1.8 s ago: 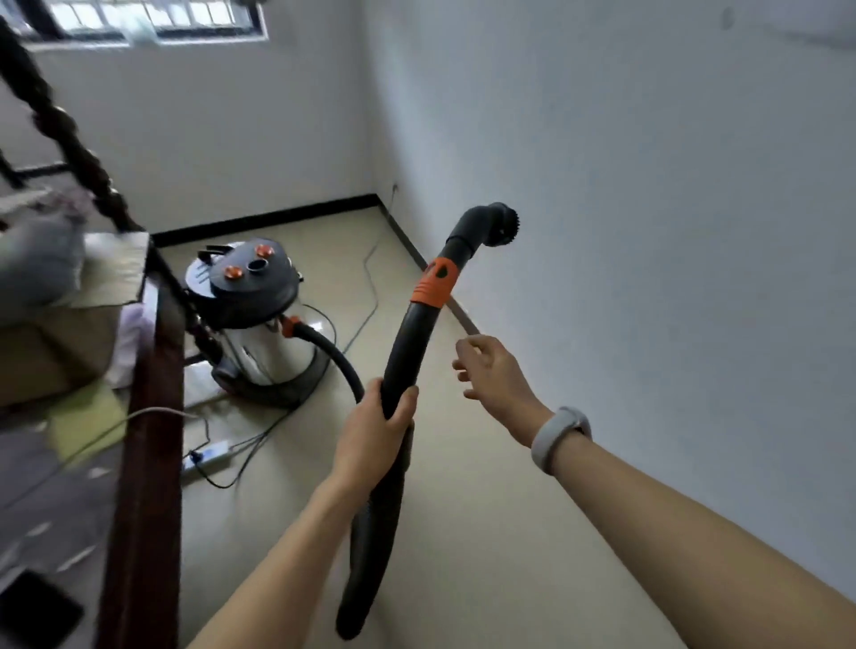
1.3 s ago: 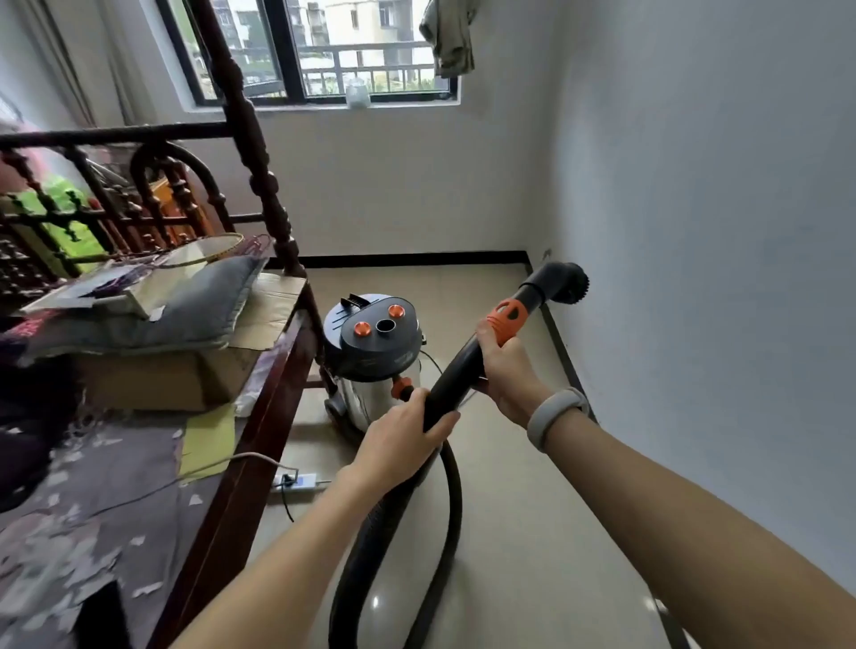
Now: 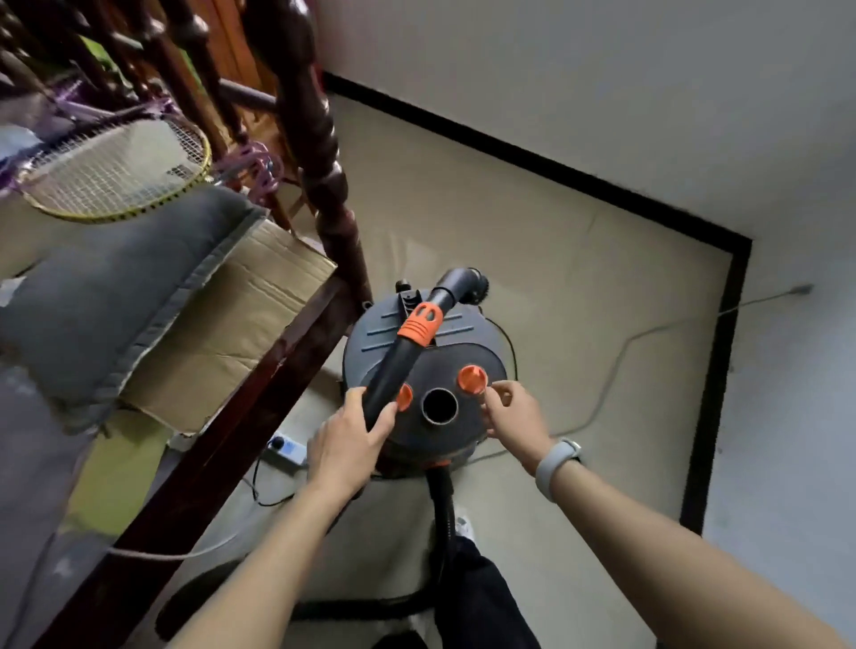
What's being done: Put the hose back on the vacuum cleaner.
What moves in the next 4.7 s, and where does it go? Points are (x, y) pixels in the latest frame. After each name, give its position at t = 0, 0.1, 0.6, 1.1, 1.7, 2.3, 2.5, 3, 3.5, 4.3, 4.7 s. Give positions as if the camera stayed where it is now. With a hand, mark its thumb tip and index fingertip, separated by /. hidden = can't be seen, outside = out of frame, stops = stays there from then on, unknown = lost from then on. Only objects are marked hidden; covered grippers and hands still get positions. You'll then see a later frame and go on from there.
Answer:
black ribbed vacuum hose with brush nozzle: (381, 388) (371, 382) (363, 394) (354, 406) (326, 419) (326, 417) (326, 413) (353, 423) (369, 437) (428, 415) (473, 328)
grey canister vacuum cleaner with orange knobs: (428, 381) (428, 381) (428, 381) (428, 381) (428, 381) (437, 369) (438, 370) (467, 376) (466, 388) stops
left hand: (389, 398)/(368, 391) (376, 393)/(355, 390) (370, 405)/(351, 401) (359, 419)/(339, 414) (334, 430)/(315, 427) (334, 428)/(316, 426) (333, 427)/(315, 427) (360, 430)/(343, 428) (370, 392)/(379, 388) (404, 448)/(401, 423) (467, 344)/(459, 324)
right hand: (483, 386)/(482, 389) (478, 384)/(482, 390) (472, 380)/(484, 377) (425, 390)/(435, 388) (393, 395)/(405, 389) (366, 393)/(376, 348) (367, 395)/(379, 355) (415, 415)/(417, 371) (392, 427)/(383, 416) (493, 352)/(493, 325) (503, 328)/(493, 302)

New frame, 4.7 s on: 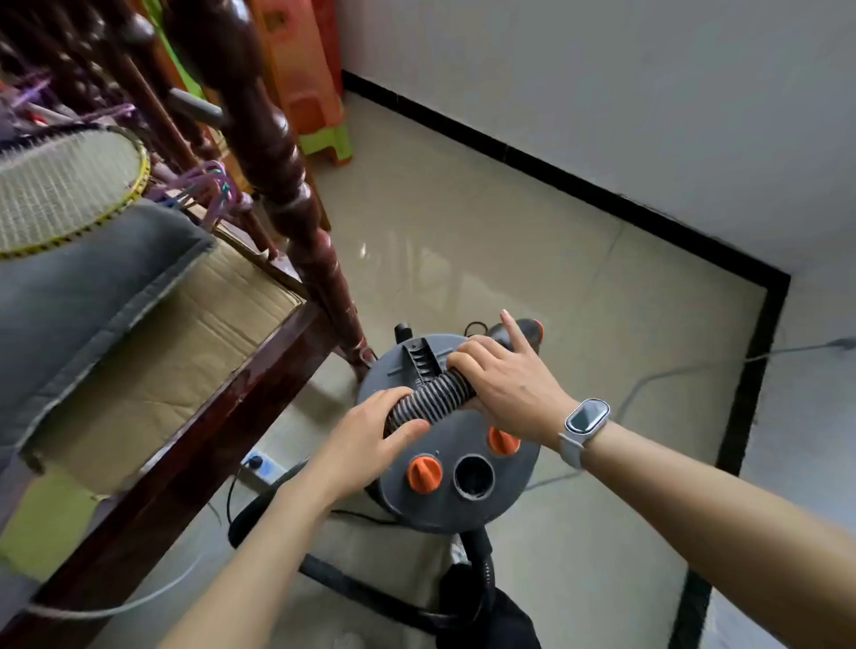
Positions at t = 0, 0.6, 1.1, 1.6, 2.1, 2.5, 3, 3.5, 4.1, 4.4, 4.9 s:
black ribbed vacuum hose with brush nozzle: (435, 397) (449, 342) (434, 338) (421, 321) (432, 323) (425, 327) (418, 332) (423, 334) (496, 316) (502, 326) (532, 323)
left hand: (423, 418)/(419, 390) (438, 340)/(429, 323) (398, 357)/(388, 331) (377, 354)/(371, 331) (407, 328)/(403, 312) (389, 343)/(385, 328) (401, 336)/(400, 321) (407, 338)/(396, 324) (491, 326)/(480, 314) (494, 326)/(489, 310) (500, 324)/(499, 308)
right hand: (471, 398)/(461, 367) (462, 351)/(458, 319) (468, 344)/(471, 317) (465, 324)/(456, 293) (462, 320)/(454, 296) (472, 319)/(463, 309) (429, 323)/(423, 317) (439, 327)/(433, 320) (538, 326)/(541, 301) (540, 331)/(537, 303) (573, 335)/(576, 325)

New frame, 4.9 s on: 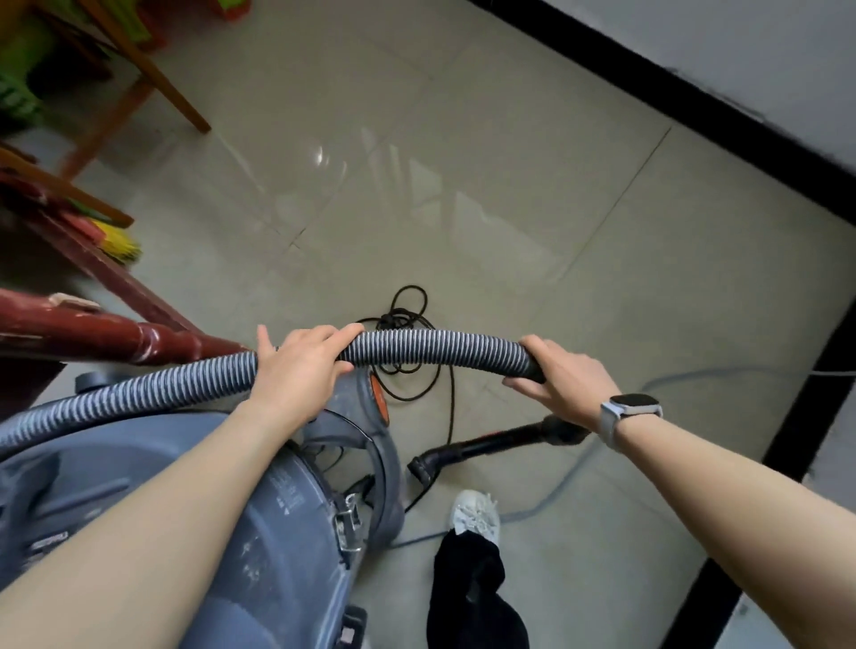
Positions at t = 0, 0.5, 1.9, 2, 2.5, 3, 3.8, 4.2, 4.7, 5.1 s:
black ribbed vacuum hose with brush nozzle: (421, 347) (403, 389) (358, 543) (361, 531) (364, 453) (200, 405) (229, 369) (162, 391) (193, 395) (231, 394)
left hand: (349, 353)/(358, 314) (389, 535)/(355, 444) outside outside outside outside (68, 401)/(86, 383) (24, 420)/(47, 390) (42, 429)/(61, 396) (111, 415)/(87, 400)
right hand: (501, 373)/(515, 347) (526, 552)/(551, 529) outside outside outside (137, 570)/(209, 462) (296, 425)/(286, 379) (112, 384)/(124, 361) (141, 389)/(131, 359) (174, 395)/(173, 380)

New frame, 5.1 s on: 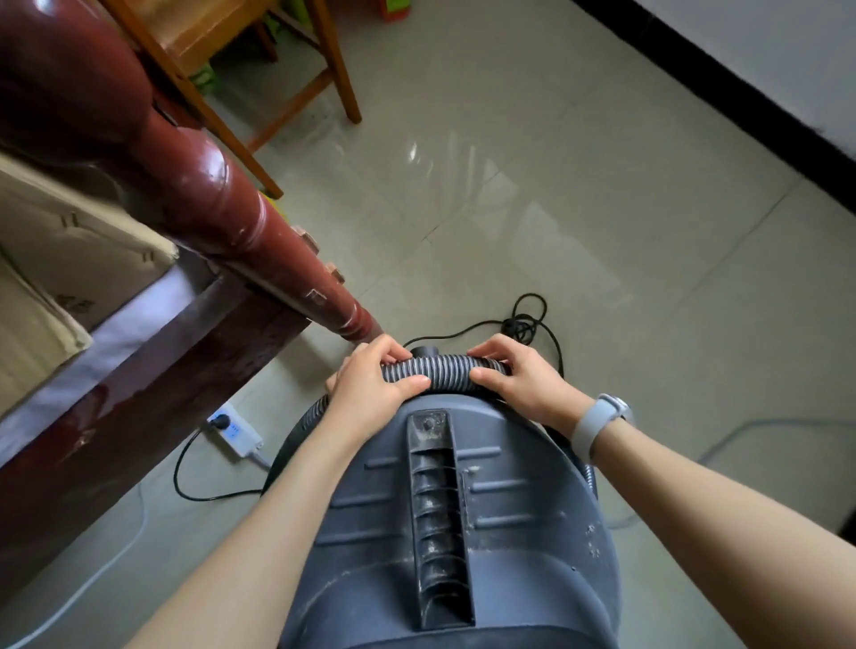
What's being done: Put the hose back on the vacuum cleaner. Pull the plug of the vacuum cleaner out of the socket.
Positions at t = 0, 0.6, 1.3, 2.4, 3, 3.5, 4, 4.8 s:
black ribbed vacuum hose with brush nozzle: (444, 372) (446, 367) (258, 510) stops
black power cord with plug: (522, 325) (522, 325) (522, 325) (522, 325) (681, 367) outside outside hidden
left hand: (425, 376)/(408, 361) (424, 363)/(400, 351) (654, 435)/(640, 394) (559, 395)/(552, 391) (690, 369)/(688, 367) outside outside unknown
right hand: (464, 368)/(462, 356) (473, 370)/(472, 350) (705, 436)/(684, 411) (602, 397)/(593, 384) (706, 334)/(708, 339) outside unknown

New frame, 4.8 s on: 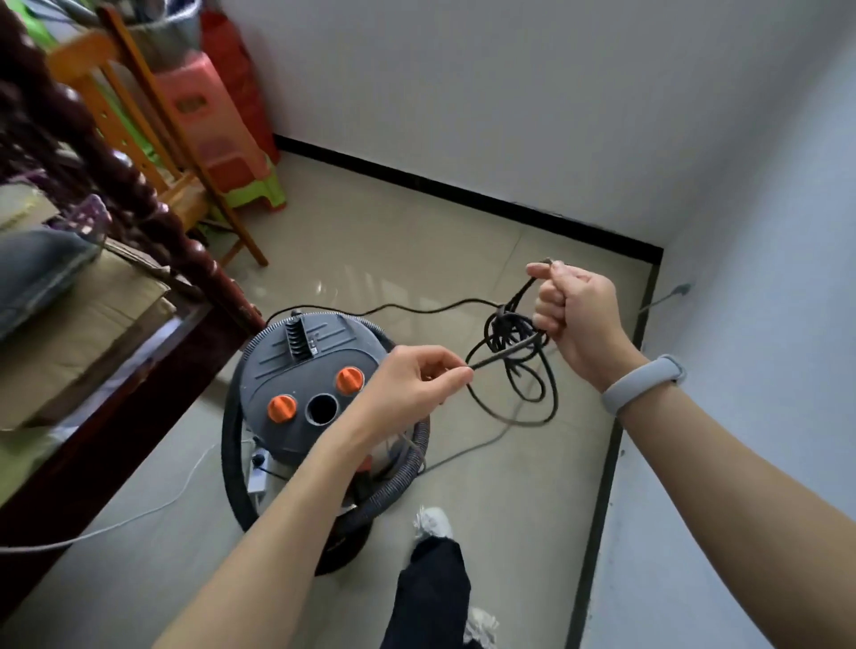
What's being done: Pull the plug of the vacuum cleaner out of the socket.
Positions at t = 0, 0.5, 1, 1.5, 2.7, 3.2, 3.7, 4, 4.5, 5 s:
black power cord with plug: (511, 341) (409, 343) (387, 412) (293, 402) (231, 395) (236, 374) (209, 397) (207, 409) (220, 484) (303, 510)
left hand: (470, 370)/(469, 380) (280, 399)/(283, 420) (222, 423)/(224, 439) (193, 424)/(204, 430) (166, 413)/(169, 428) (177, 440)/(174, 455) (94, 439)/(105, 450) (99, 437)/(108, 445) (135, 504)/(149, 497) (175, 526)/(189, 506)
right hand: (550, 267)/(527, 273) (439, 302)/(424, 296) (412, 377)/(403, 362) (341, 402)/(335, 392) (233, 388)/(234, 386) (233, 368)/(230, 368) (236, 463)/(236, 447) (177, 525)/(185, 524) (180, 494)/(190, 490) (227, 521)/(235, 532)

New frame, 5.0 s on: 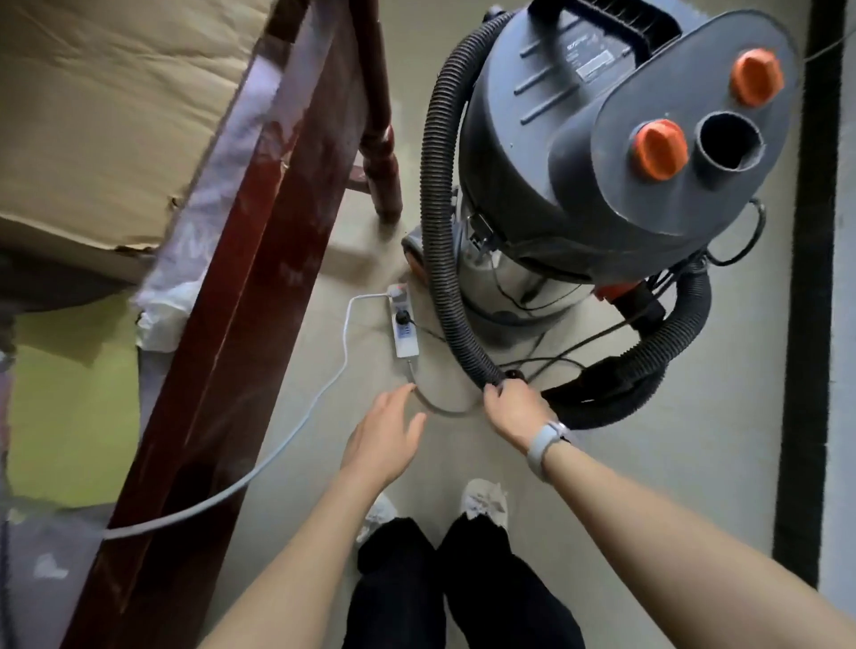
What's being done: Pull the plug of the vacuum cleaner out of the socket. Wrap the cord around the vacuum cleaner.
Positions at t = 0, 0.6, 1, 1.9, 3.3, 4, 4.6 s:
black power cord with plug: (575, 348) (469, 371) (380, 376) (414, 337) (475, 480) (609, 418) (741, 400)
white power strip: (403, 321) (403, 321) (380, 377) (390, 366) (399, 365) stops
left hand: (418, 408)/(410, 378) (383, 383)/(375, 365) (398, 382)/(364, 364) (402, 380)/(379, 353) (445, 480)/(450, 483) (600, 384)/(604, 390) (701, 503)/(689, 430)
right hand: (489, 383)/(495, 397) (403, 339)/(413, 320) (390, 372)/(392, 377) (410, 344)/(410, 354) (623, 396)/(664, 379) (681, 364)/(677, 360) (780, 403)/(763, 393)

